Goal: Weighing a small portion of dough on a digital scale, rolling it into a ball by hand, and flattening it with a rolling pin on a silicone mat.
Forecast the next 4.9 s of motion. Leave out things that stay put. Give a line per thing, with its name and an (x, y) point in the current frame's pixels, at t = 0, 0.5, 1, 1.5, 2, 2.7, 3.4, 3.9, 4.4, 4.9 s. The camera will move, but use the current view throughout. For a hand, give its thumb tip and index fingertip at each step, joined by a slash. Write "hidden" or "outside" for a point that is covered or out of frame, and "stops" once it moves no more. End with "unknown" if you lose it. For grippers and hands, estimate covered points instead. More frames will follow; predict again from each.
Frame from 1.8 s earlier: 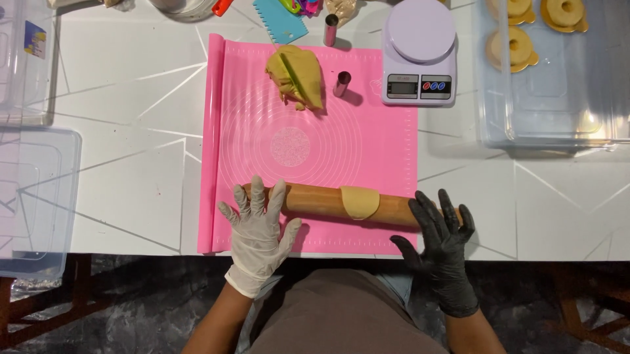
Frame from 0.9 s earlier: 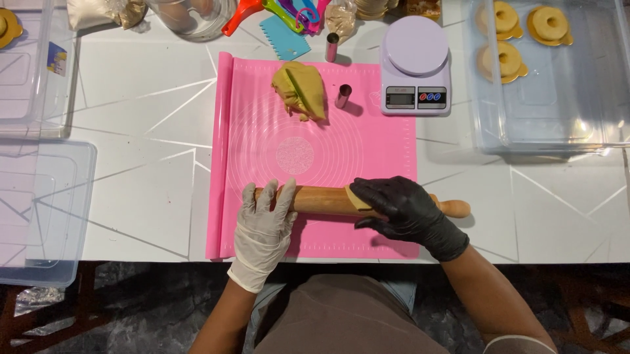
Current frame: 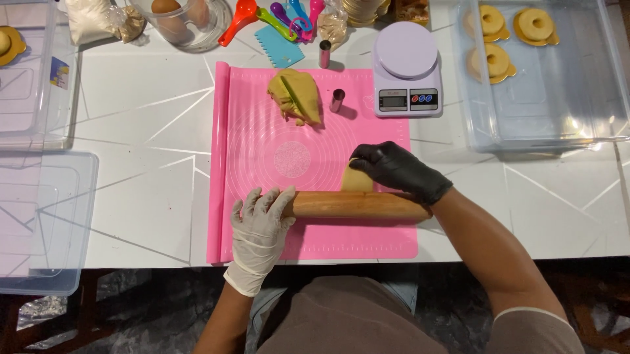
wooden rolling pin: (354, 206) (355, 209) (349, 218) (330, 222) (217, 87) (238, 101) (241, 106) stops
left hand: (295, 215)/(290, 186) (321, 226)/(315, 181) (306, 229)/(323, 194) (276, 219)/(255, 198) (238, 136)/(211, 133) (253, 138)/(218, 122) (253, 158)/(219, 122) (329, 174)/(336, 161) (339, 160)/(345, 156) (345, 165)/(344, 159)
right hand: (351, 162)/(353, 167) (369, 167)/(361, 158) (383, 175)/(369, 184) (396, 184)/(371, 185) (373, 197)/(364, 184) (369, 172)/(363, 165) (362, 174)/(363, 159) (356, 168)/(352, 160) (356, 166)/(350, 160) (354, 160)/(354, 157)

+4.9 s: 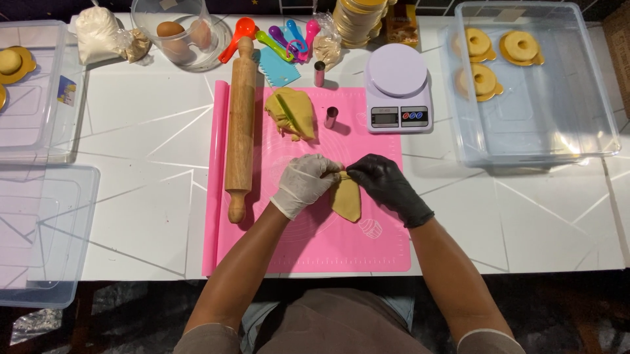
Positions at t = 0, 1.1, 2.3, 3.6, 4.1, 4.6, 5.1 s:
small piece of yellow dough: (345, 196) (348, 199) (347, 202) (347, 205) (346, 207) (347, 208) (350, 193)
left hand: (339, 178)/(339, 172) (335, 181)/(335, 175) (335, 184)/(337, 182) (334, 195)/(338, 189) (333, 197)/(337, 192) (334, 201)/(337, 197) (337, 183)/(340, 181)
right hand: (348, 173)/(347, 170) (344, 181)/(346, 173) (353, 190)/(356, 188) (349, 199)/(350, 181) (351, 198)/(353, 193) (349, 205)/(348, 191) (349, 188)/(351, 182)

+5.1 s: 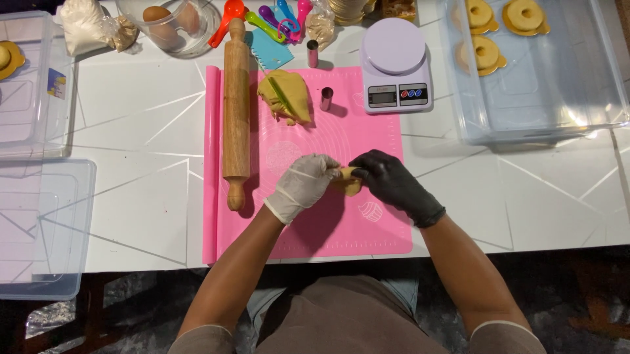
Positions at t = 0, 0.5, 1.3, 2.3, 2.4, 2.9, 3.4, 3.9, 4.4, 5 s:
left hand: (336, 169)/(339, 167) (330, 180)/(334, 176) (336, 178)/(337, 170) (339, 186)/(340, 178) (338, 197)/(338, 187) (330, 198)/(338, 185) (338, 199)/(347, 183) (341, 202)/(344, 172) (345, 188)/(346, 166) (336, 168)/(341, 166)
right hand: (348, 173)/(350, 168) (355, 175)/(356, 173) (351, 184)/(354, 175) (351, 191)/(355, 179) (351, 197)/(357, 190) (356, 199)/(355, 183) (356, 182)/(358, 175) (350, 202)/(349, 175) (347, 199)/(351, 168) (341, 183)/(343, 173)

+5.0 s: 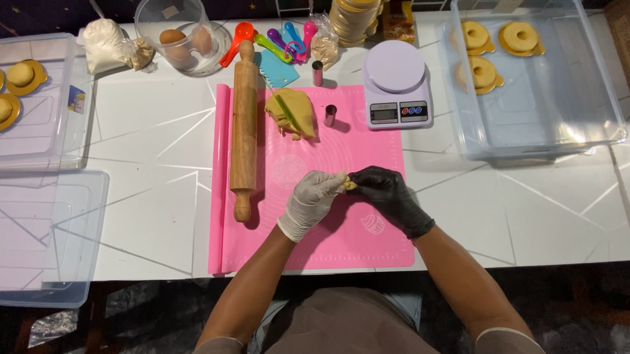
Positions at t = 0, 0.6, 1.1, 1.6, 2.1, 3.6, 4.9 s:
left hand: (337, 180)/(343, 178) (345, 189)/(340, 171) (344, 189)/(342, 176) (348, 192)/(344, 173) (345, 190)/(344, 175) (345, 198)/(340, 179) (342, 188)/(333, 168)
right hand: (343, 195)/(345, 185) (350, 187)/(348, 183) (350, 183)/(349, 179) (344, 195)/(345, 177) (350, 190)/(349, 186) (356, 183)/(349, 169) (354, 184)/(353, 181)

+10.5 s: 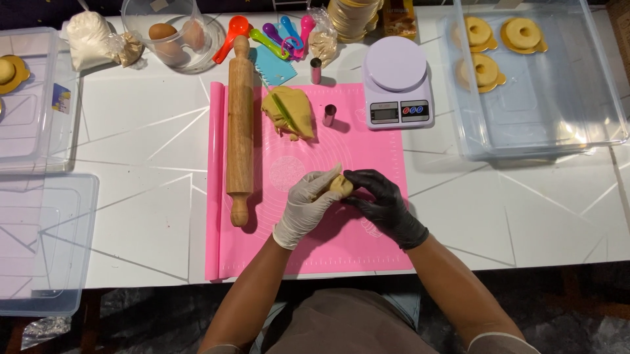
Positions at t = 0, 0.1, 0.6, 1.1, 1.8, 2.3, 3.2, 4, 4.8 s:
left hand: (344, 192)/(337, 167) (344, 200)/(336, 171) (347, 194)/(340, 176) (342, 194)/(335, 176) (362, 192)/(353, 174) (346, 195)/(339, 177) (349, 195)/(330, 162) (350, 189)/(347, 168) (354, 192)/(338, 163)
right hand: (343, 196)/(345, 177) (345, 196)/(345, 181) (346, 191)/(348, 176) (352, 191)/(351, 184) (350, 191)/(351, 178) (351, 192)/(350, 182) (355, 184)/(355, 171) stops

